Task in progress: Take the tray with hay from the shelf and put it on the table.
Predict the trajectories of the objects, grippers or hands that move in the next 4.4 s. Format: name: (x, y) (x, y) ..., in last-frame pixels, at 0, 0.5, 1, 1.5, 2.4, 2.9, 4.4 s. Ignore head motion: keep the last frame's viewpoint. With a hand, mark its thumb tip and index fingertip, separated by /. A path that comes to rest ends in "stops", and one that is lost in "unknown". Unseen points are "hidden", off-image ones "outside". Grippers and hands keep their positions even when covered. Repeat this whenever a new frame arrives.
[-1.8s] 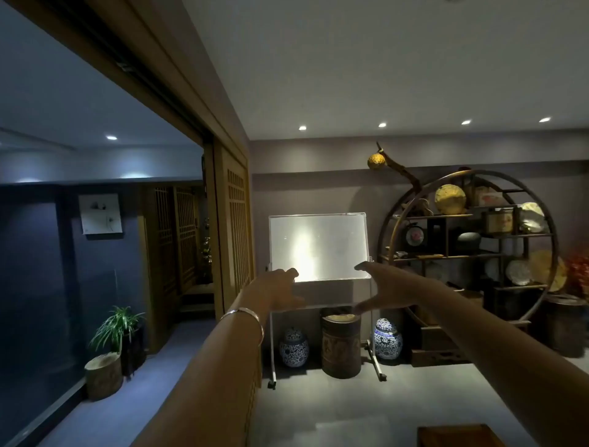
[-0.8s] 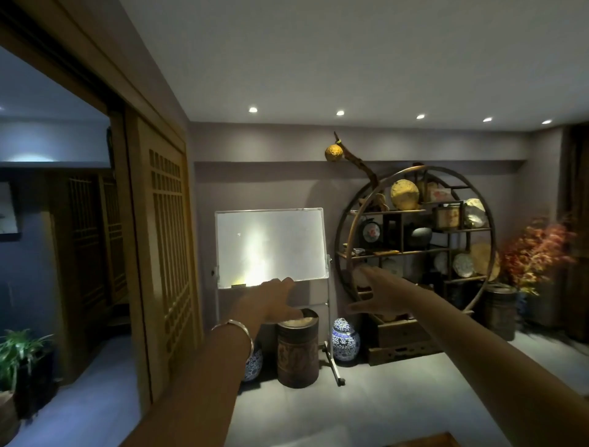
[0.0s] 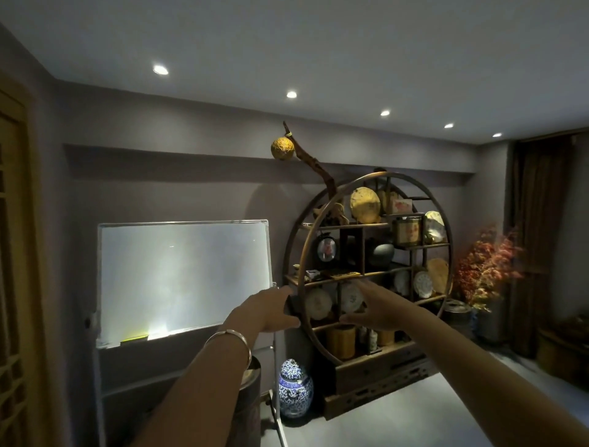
left hand: (298, 322)/(291, 291) (306, 267)/(308, 254) (332, 254)/(333, 243) (348, 251)/(345, 243) (334, 276)/(332, 276) stops
right hand: (339, 318)/(346, 283) (331, 262)/(339, 248) (354, 251)/(361, 241) (364, 245)/(369, 238) (358, 269)/(358, 269) (357, 273)/(354, 273) (362, 274)/(360, 271)

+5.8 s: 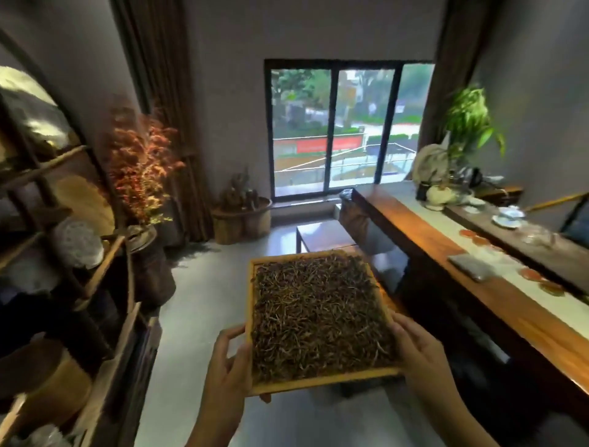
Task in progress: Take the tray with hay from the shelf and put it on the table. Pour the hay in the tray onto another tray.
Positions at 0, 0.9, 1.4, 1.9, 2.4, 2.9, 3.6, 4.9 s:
square bamboo tray: (320, 318) outside outside outside outside outside outside outside
pile of dry hay: (320, 316) outside outside outside outside outside outside outside
left hand: (248, 340)/(253, 329) (546, 286)/(560, 283) outside outside outside outside outside outside
right hand: (388, 325)/(377, 315) outside outside outside outside outside outside outside

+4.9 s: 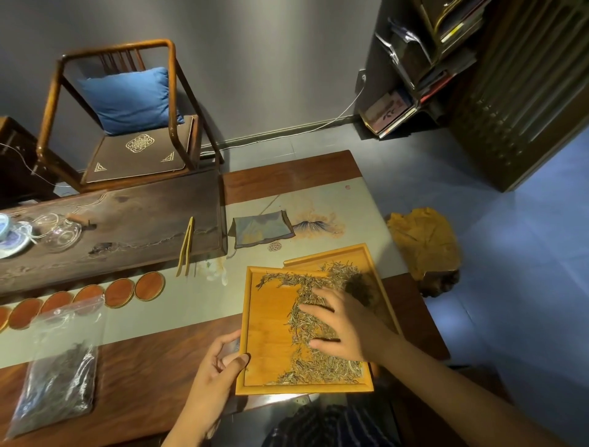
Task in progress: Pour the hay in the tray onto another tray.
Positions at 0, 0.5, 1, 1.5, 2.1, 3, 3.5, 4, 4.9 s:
square bamboo tray: (303, 330) (298, 337) (294, 334) (296, 332) (299, 337) (300, 337) (294, 340) (297, 335) (292, 338)
pile of dry hay: (322, 330) (329, 336) (330, 330) (337, 306) (342, 284) (343, 277) (342, 274) (351, 287) (351, 287)
left hand: (247, 359)/(246, 336) (242, 364)/(240, 342) (236, 362)/(235, 341) (240, 358)/(239, 337) (241, 365)/(242, 342) (244, 364)/(243, 341) (237, 371)/(238, 348) (239, 364)/(239, 341) (235, 370)/(235, 346)
right hand: (312, 340)/(301, 301) (339, 305)/(326, 288) (337, 310)/(333, 289) (326, 357)/(314, 328) (346, 299)/(337, 288) (344, 301)/(335, 286) (355, 286)/(349, 276) (315, 357)/(306, 343) (350, 279)/(348, 278)

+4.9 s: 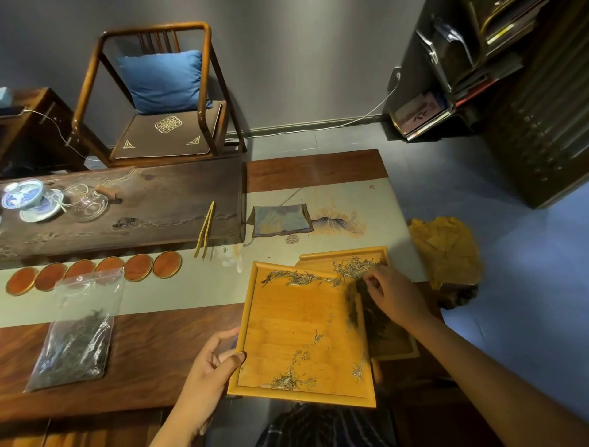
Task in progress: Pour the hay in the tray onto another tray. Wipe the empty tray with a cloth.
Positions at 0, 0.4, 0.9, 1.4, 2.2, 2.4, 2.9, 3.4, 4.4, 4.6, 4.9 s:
square bamboo tray: (303, 333) (304, 334) (309, 328) (310, 326) (318, 338) (322, 341) (329, 346) (315, 343) (318, 343) (319, 337) (320, 333)
grey-blue cloth: (281, 219) (281, 219) (266, 220) (270, 222) (300, 287) (292, 296) (291, 297) (317, 295) (315, 286) (337, 289) (336, 304)
left hand: (243, 357)/(246, 334) (244, 359)/(246, 336) (247, 359)/(250, 339) (252, 352)/(253, 331) (267, 360)/(268, 337) (266, 366)/(267, 344) (268, 371)/(273, 350) (257, 371)/(260, 348) (262, 367)/(264, 342) (260, 362)/(263, 337) (262, 356)/(265, 333)
right hand: (367, 281)/(365, 279) (351, 256)/(350, 260) (276, 229)/(268, 212) (288, 228)/(278, 218) (314, 298)/(302, 268) (298, 309)/(280, 272) (285, 300)/(292, 295) (310, 293)/(319, 293) (313, 281)/(318, 277) (331, 282)/(336, 282) (328, 295)/(328, 290)

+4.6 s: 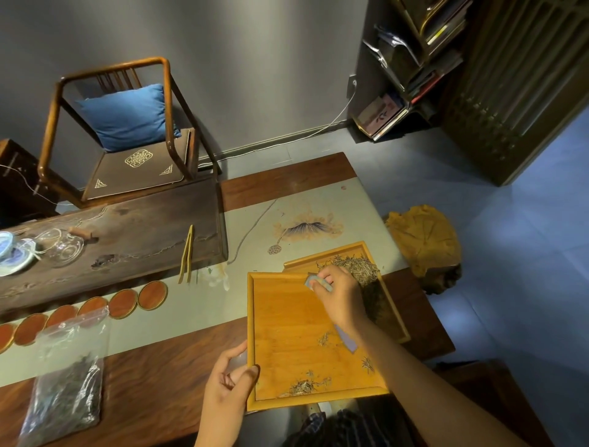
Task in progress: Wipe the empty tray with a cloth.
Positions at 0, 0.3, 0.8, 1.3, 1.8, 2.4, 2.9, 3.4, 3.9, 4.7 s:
square bamboo tray: (310, 337) (310, 332) (309, 328) (302, 319) (302, 318) (300, 318) (306, 328) stops
grey-blue cloth: (321, 288) (319, 301) (293, 362) (325, 325) (319, 344) (361, 343) (350, 308) (345, 290) (331, 304) (320, 274)
left hand: (256, 372)/(255, 347) (256, 366)/(257, 342) (253, 355)/(255, 335) (243, 344)/(246, 327) (243, 344)/(247, 324) (242, 341)/(246, 322) (241, 347)/(248, 328) (240, 349)/(247, 330) (238, 343)/(244, 325) (240, 339)/(249, 320)
right hand: (315, 282)/(320, 281) (312, 294)/(310, 289) (287, 366)/(273, 362) (322, 328)/(313, 331) (322, 352)/(314, 358) (364, 348)/(362, 349) (354, 317)/(354, 319) (344, 297)/(343, 304) (332, 308)/(324, 304) (317, 278)/(316, 271)

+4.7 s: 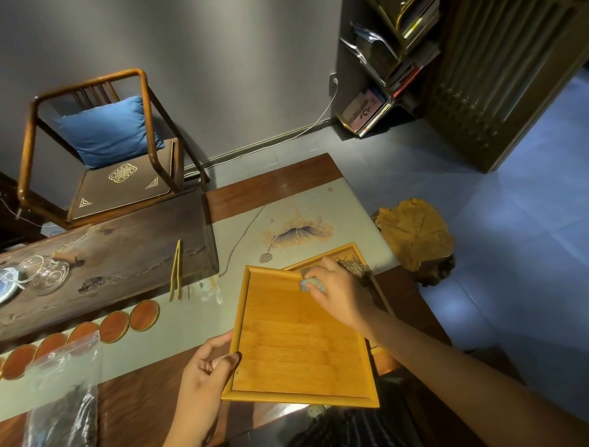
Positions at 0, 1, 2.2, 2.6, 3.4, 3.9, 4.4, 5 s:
square bamboo tray: (299, 336) (287, 323) (292, 338) (293, 323) (287, 313) (297, 314) (292, 314) (299, 316)
grey-blue cloth: (311, 281) (349, 345) (349, 271) (296, 330) (307, 292) (256, 354) (250, 322) (291, 275)
left hand: (234, 357)/(241, 337) (221, 347)/(228, 330) (225, 355)/(232, 337) (228, 346)/(235, 328) (228, 336)/(233, 317) (235, 340)/(242, 319) (234, 337)/(239, 320) (246, 334)/(251, 316)
right hand: (308, 286)/(307, 278) (349, 351)/(339, 334) (352, 269)/(350, 273) (292, 334)/(288, 324) (302, 293)/(298, 291) (247, 349)/(248, 338) (245, 319)/(246, 309) (286, 271)/(288, 264)

